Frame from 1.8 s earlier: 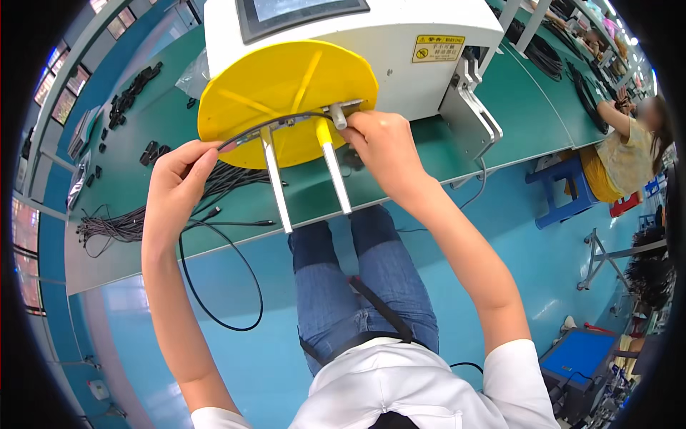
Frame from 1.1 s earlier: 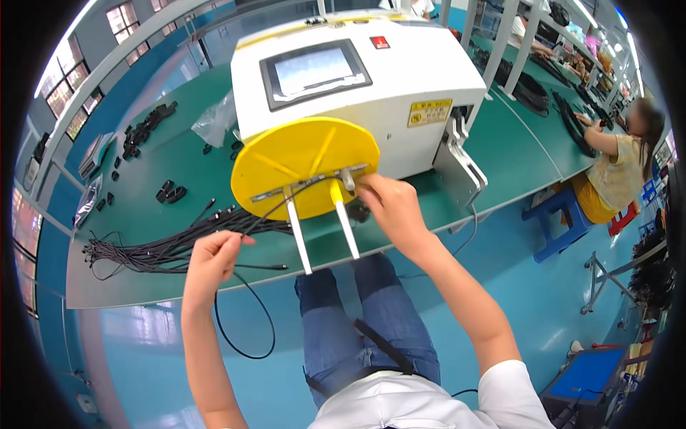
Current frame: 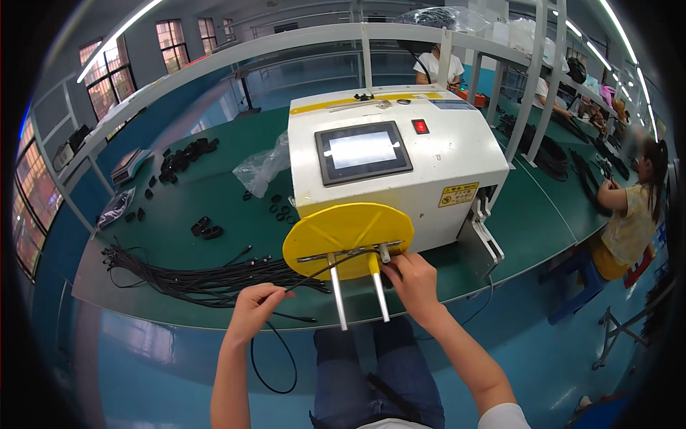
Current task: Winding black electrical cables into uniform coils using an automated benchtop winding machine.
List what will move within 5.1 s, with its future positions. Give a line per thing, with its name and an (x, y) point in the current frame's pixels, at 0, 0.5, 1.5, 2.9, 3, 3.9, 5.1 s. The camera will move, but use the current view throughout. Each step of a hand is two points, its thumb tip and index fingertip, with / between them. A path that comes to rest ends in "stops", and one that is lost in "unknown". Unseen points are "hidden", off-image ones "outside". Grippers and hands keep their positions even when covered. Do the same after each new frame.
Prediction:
black electrical cable: (287, 290) (241, 305) (270, 295) (356, 297) (357, 296) (357, 306) (361, 307)
left hand: (282, 290)/(287, 299) (214, 317)/(221, 328) (238, 313)/(243, 320) (308, 312)/(311, 298) (314, 314)/(319, 299) (345, 326)/(349, 317) (354, 325)/(346, 320)
right hand: (387, 266)/(391, 263) (339, 346)/(330, 339) (354, 386)/(344, 374) (354, 391)/(345, 385) (355, 391)/(347, 385) (382, 349)/(377, 342) (389, 300)/(385, 293)

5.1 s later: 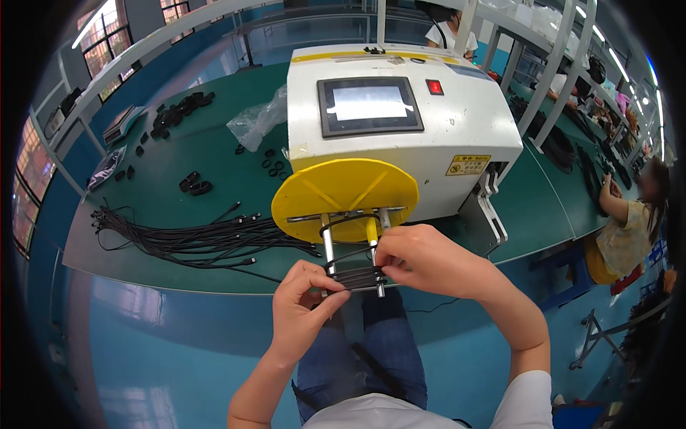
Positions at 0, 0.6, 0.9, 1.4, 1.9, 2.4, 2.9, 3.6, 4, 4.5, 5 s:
black electrical cable: (356, 278) (356, 274) (356, 278) (354, 278) (360, 276) (370, 273) (370, 275) (347, 284) (350, 275) (350, 270) (367, 287)
left hand: (347, 297)/(339, 291) (348, 293)/(341, 284) (343, 300)/(335, 293) (346, 296)/(332, 289) (355, 286)/(353, 276) (365, 273)/(360, 265) (367, 267)/(360, 261) (322, 303)/(318, 292) (371, 355)/(372, 351) (270, 284)/(272, 287) (318, 283)/(323, 285)
right hand: (387, 272)/(384, 264) (385, 271)/(388, 263) (388, 279)/(386, 270) (378, 288)/(381, 269) (371, 282)/(375, 271) (371, 282)/(376, 269) (369, 283)/(370, 271) (327, 316)/(314, 325) (390, 293)/(375, 285) (388, 298)/(377, 272) (391, 288)/(375, 271)

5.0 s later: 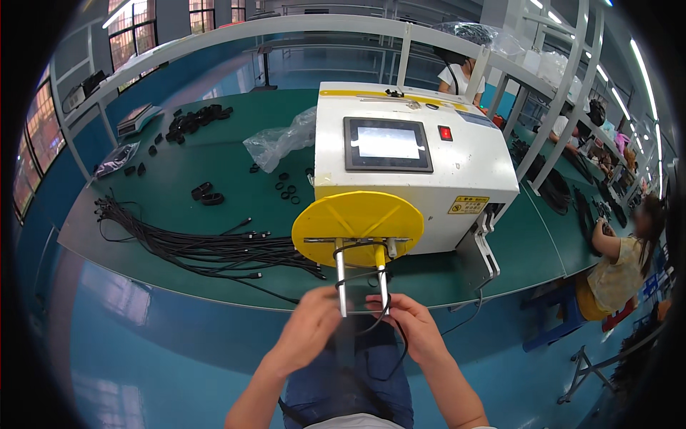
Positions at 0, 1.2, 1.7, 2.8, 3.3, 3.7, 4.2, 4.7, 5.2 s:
black electrical cable: (370, 308) (368, 318) (343, 334) (235, 269) (240, 270) (243, 270) (244, 275) (242, 281) (266, 275)
left hand: (326, 299)/(329, 302) (364, 338)/(371, 346) (329, 340)/(334, 345) (201, 276)/(201, 286) (204, 278)/(204, 290) (203, 280)/(204, 289) (209, 286)/(211, 296) (207, 289)/(209, 299) (227, 286)/(228, 290)
right hand: (391, 311)/(377, 294) (338, 355)/(337, 346) (364, 366)/(360, 345) (349, 364)/(341, 355) (389, 266)/(397, 264) (384, 261)/(390, 261) (387, 267)/(395, 261) (402, 282)/(405, 273) (402, 285)/(404, 277)

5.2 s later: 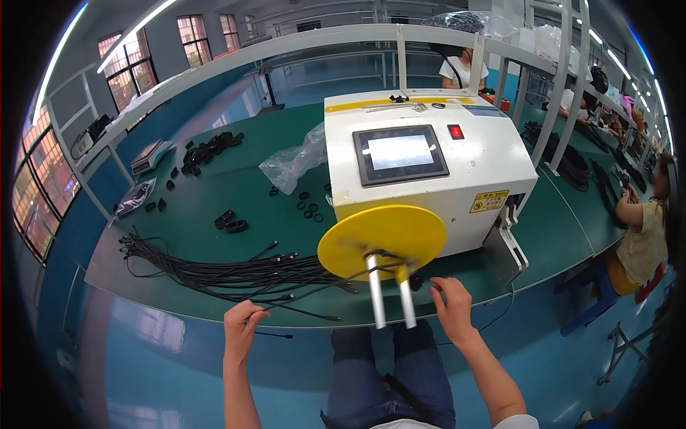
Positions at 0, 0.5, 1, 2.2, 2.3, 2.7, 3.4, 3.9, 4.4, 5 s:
black electrical cable: (298, 296) (385, 299) (391, 298) (395, 304) (396, 306) (393, 301) (389, 310) (392, 311) (392, 308) (398, 306)
left hand: (261, 311)/(262, 314) (330, 311)/(336, 300) (383, 317)/(395, 304) (363, 310)/(368, 302) (365, 317)/(369, 305) (366, 320)/(369, 308) (356, 333)/(358, 315) (365, 329)/(362, 325) (373, 332)/(366, 324) (397, 327)/(392, 284)
right hand: (433, 289)/(434, 282) (434, 295)/(433, 286) (423, 309)/(418, 294) (489, 292)/(487, 289) (499, 299)/(493, 301) (469, 305)/(450, 269) (349, 376)/(346, 347) (384, 349)/(383, 340) (415, 323)/(417, 313) (418, 322)/(418, 313)

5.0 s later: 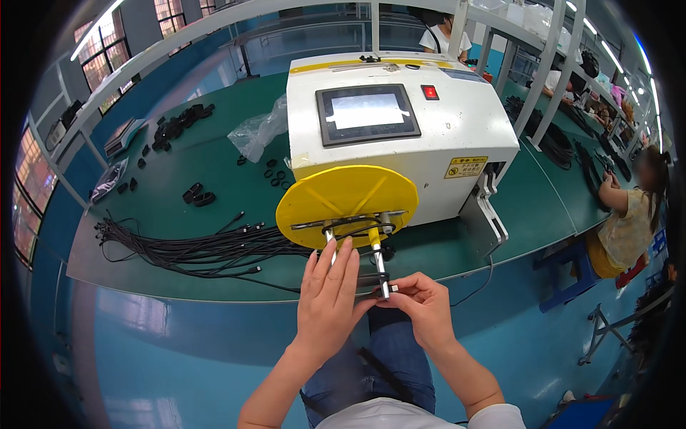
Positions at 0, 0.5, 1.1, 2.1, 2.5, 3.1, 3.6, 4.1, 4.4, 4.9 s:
black electrical cable: (367, 278) (375, 273) (362, 264) (367, 276) (328, 296) (364, 280) (392, 318) (303, 301) (298, 303) (270, 307)
left hand: (367, 300)/(358, 253) (357, 267)/(361, 230) (366, 315)/(371, 282) (314, 424)/(357, 412) (210, 264)/(270, 253) (340, 281)/(335, 273) (373, 343)/(372, 335) (322, 359)/(322, 346) (264, 358)/(252, 313) (272, 365)/(275, 366)
right hand: (389, 294)/(389, 285) (394, 294)/(392, 283) (395, 256)/(397, 249) (387, 345)/(377, 341) (326, 348)/(312, 337) (408, 311)/(400, 299) (403, 300)/(392, 285) (306, 288)/(303, 272) (288, 272)/(283, 273) (265, 263)/(261, 275)

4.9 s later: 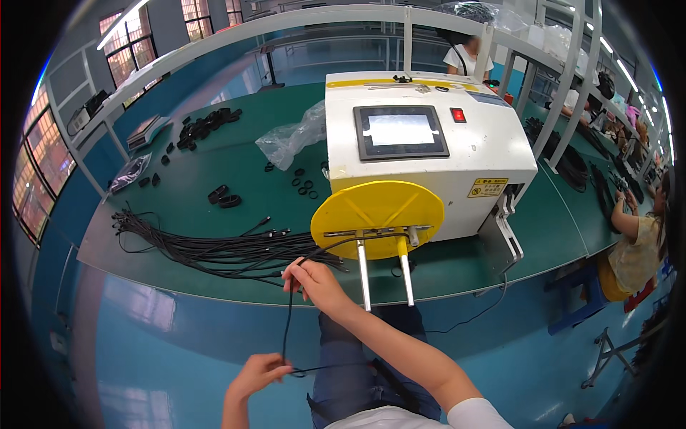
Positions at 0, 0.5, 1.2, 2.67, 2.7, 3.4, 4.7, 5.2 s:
black electrical cable: (289, 311) (271, 304) (287, 283) (289, 266) (290, 266) (288, 265) (380, 267) (384, 271)
left hand: (285, 368)/(288, 369) (225, 375)/(224, 370) (273, 284)/(283, 290) (273, 274)/(279, 277) (273, 274)/(279, 277) (274, 274)/(281, 277) (349, 290)/(361, 276) (388, 309)/(405, 292)
right hand: (290, 268)/(285, 279) (293, 263)/(282, 274) (317, 299)/(314, 299) (417, 248)/(421, 243) (419, 248)/(423, 243) (429, 253)/(428, 247) (436, 262)/(433, 254) (440, 266)/(436, 257)

